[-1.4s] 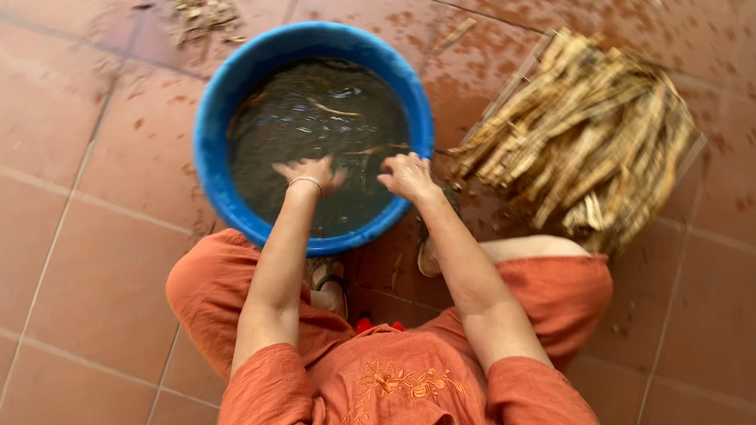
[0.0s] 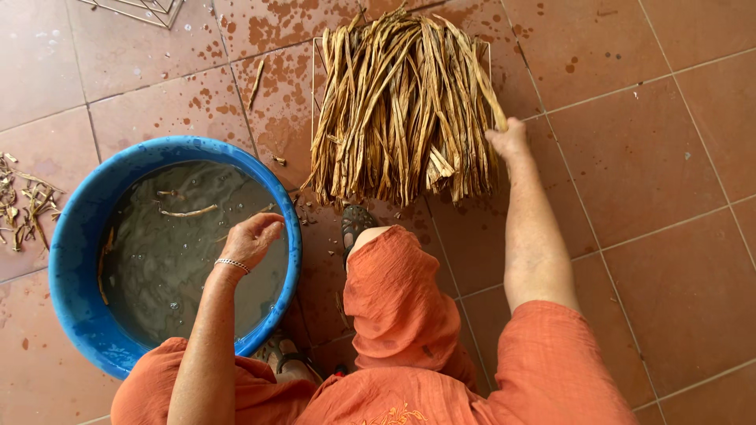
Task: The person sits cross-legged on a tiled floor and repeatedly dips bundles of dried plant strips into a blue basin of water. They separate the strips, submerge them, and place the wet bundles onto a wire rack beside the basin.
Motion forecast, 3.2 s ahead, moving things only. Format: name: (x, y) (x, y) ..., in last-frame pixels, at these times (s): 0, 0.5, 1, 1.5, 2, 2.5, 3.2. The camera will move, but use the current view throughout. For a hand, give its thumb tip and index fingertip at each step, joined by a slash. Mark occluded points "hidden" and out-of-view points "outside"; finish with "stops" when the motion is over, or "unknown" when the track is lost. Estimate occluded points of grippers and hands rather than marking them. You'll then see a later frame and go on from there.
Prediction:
small bunch of dried plant strips: (484, 85) (525, 48) (515, 31) (467, 106) (538, 18) (485, 128) (473, 158)
left hand: (279, 226)/(281, 220) (279, 204)/(283, 199) (360, 169)/(363, 163) (352, 174)/(352, 167) (363, 147)/(363, 144) (374, 226)/(372, 222) (381, 284)/(387, 270)
right hand: (487, 134)/(492, 129) (519, 66)/(517, 63) (512, 54)/(517, 43) (488, 136)/(491, 132) (521, 49)/(532, 38) (490, 162)/(496, 158) (478, 190)/(481, 186)

